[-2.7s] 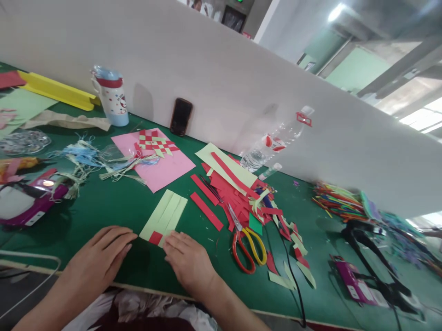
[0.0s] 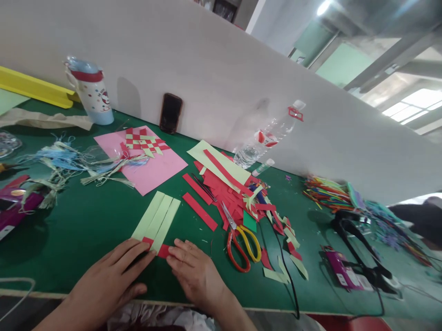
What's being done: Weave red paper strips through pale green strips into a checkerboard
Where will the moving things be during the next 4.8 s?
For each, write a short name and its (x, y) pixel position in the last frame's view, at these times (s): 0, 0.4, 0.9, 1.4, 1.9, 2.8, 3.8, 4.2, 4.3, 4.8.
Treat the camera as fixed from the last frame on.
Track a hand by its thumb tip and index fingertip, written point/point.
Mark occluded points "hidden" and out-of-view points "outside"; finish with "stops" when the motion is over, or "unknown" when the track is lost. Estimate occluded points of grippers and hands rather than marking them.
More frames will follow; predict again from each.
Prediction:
red paper strip: (200, 211) (200, 211) (200, 211) (200, 211) (198, 209) (194, 205) (188, 216) (193, 197) (189, 198) (168, 191)
left hand: (145, 280)/(155, 254) (147, 279)/(156, 254) (145, 278)/(158, 253) (145, 277)/(158, 253) (144, 276)/(158, 252) (145, 272)/(158, 254) (144, 269)/(158, 253) (145, 273)/(158, 252) stops
right hand: (174, 269)/(164, 260) (184, 251)/(174, 244) (170, 230)/(161, 224) (178, 222)/(168, 217) (153, 201)/(142, 194) (195, 207)/(195, 196) (187, 201)/(183, 202) (200, 198)/(196, 198) (194, 197)/(191, 198) (174, 187)/(170, 191)

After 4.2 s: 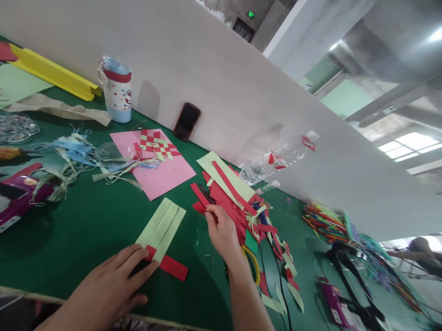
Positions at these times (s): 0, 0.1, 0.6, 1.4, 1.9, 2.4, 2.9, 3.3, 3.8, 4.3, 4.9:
red paper strip: (202, 210) (197, 211) (176, 200) (181, 209) (182, 207) (178, 204) (178, 187) (179, 187) (179, 187) (179, 187) (184, 194)
pale green paper strip: (162, 226) (162, 226) (162, 226) (162, 226) (162, 226) (162, 226) (162, 226) (161, 226) (161, 224) (154, 247) (152, 266)
left hand: (143, 285)/(160, 264) (142, 285)/(160, 263) (144, 287)/(158, 264) (152, 291)/(158, 264) (154, 297)/(158, 264) (154, 296)/(158, 264) (154, 295)/(158, 264) (153, 300)/(158, 264) (145, 290)/(157, 265) (135, 284)/(157, 261) (140, 284)/(154, 270)
right hand: (208, 212)/(203, 211) (203, 210)/(198, 210) (182, 196)/(177, 199) (181, 195)/(177, 198) (182, 194)/(178, 195) (178, 192)/(174, 196) (179, 190)/(176, 188) (168, 200)/(168, 201) (168, 202)/(165, 205) (164, 256)/(160, 255) (188, 197)/(187, 196)

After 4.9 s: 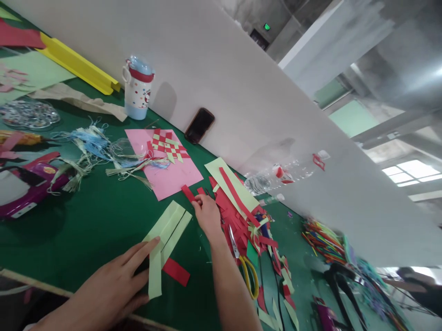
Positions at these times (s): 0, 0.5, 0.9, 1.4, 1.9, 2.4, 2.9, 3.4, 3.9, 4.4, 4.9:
red paper strip: (191, 198) (192, 197) (199, 205) (180, 254) (175, 293) (171, 269) (181, 237) (173, 231) (169, 244) (167, 243) (166, 247)
pale green paper strip: (155, 268) (155, 267) (156, 266) (162, 260) (158, 263) (159, 254) (175, 221) stops
right hand: (195, 201)/(193, 199) (195, 201)/(195, 200) (201, 203)/(201, 206) (193, 255)/(184, 255) (189, 288)/(179, 294) (183, 272)/(175, 275) (184, 230)/(176, 228) (178, 223)/(170, 229) (173, 236)/(164, 241) (168, 242)/(160, 239) (168, 245)/(159, 244)

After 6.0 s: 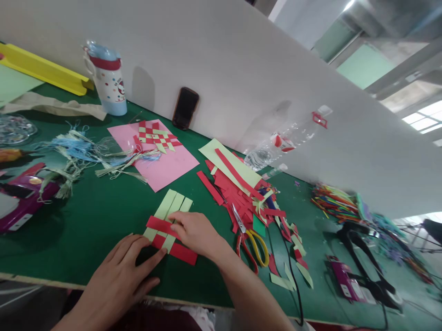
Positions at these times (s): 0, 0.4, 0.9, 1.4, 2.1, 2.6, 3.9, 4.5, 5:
red paper strip: (169, 229) (169, 232) (170, 233) (160, 226) (157, 228) (156, 227) (170, 233) (172, 233) (174, 233)
left hand: (153, 270)/(164, 250) (154, 271)/(165, 251) (153, 269)/(164, 250) (153, 268)/(164, 249) (153, 268)/(164, 249) (139, 267)/(150, 257) (152, 259)/(163, 245) (153, 257)/(164, 245) (152, 247)/(163, 236)
right hand: (172, 225)/(165, 222) (173, 228)/(163, 228) (172, 228)/(164, 228) (162, 229)/(157, 218) (163, 233)/(155, 221) (163, 232)/(155, 220) (184, 249)/(171, 238) (181, 247)/(175, 236) (186, 240)/(181, 233)

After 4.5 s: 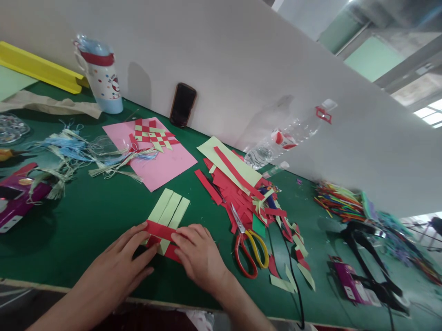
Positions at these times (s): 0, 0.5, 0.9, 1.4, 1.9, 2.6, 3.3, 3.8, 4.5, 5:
red paper strip: (168, 234) (170, 234) (174, 236) (173, 236) (171, 235) (166, 221) (162, 219) (158, 219) (159, 220) (170, 233)
pale green paper strip: (168, 211) (168, 211) (168, 211) (168, 211) (168, 211) (168, 211) (173, 210) (170, 219) (164, 256) (160, 258)
left hand: (147, 258)/(160, 246) (147, 248)/(158, 237) (148, 233)/(160, 235) (154, 236)/(159, 228) (153, 235)/(161, 228) (158, 231)/(160, 233) (157, 227)/(161, 232) (155, 227)/(157, 230) (158, 224)/(153, 233) (159, 225)/(160, 228)
right hand: (177, 248)/(171, 237) (182, 241)/(177, 234) (181, 242)/(177, 235) (181, 240)/(181, 237) (184, 238)/(180, 235) (161, 216)/(165, 203) (175, 199)/(177, 197) (182, 216)/(178, 217) (173, 272)/(167, 276) (162, 275)/(158, 282)

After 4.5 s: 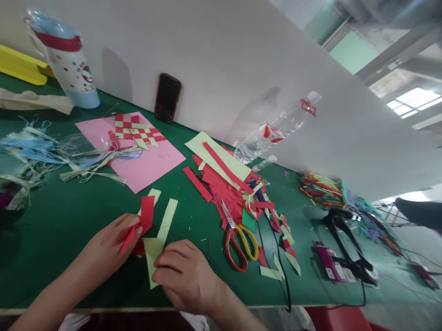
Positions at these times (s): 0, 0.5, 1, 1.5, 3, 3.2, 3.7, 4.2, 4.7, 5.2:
red paper strip: (144, 223) (158, 235) (162, 237) stops
pale green paper strip: (152, 259) (147, 263) (155, 219) (154, 215) stops
left hand: (143, 227)/(139, 237) (145, 228)/(147, 231) (146, 242)/(145, 228) (142, 250)/(151, 231) (151, 255)/(154, 233) (150, 250)/(154, 232) (151, 248)/(151, 229) (150, 251)/(152, 244) (151, 251)/(155, 239) (145, 248)/(153, 244)
right hand: (161, 276)/(154, 282) (147, 283)/(143, 290) (162, 209)/(158, 190) (185, 216)/(179, 209) (169, 258)/(166, 245) (170, 260)/(168, 246) (170, 260)/(168, 246) (169, 260)/(168, 247) (180, 241)/(178, 241) (179, 240)/(175, 244)

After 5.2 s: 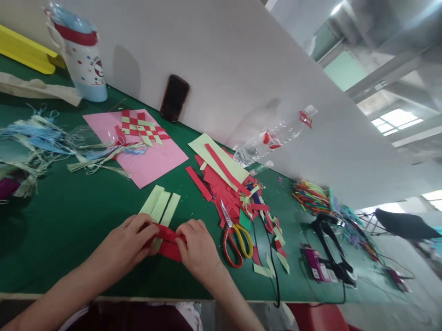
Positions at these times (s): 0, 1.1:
red paper strip: (166, 234) (157, 219)
left hand: (147, 241)/(155, 238) (146, 251)/(161, 226)
right hand: (181, 236)/(177, 239) (166, 204)/(164, 189)

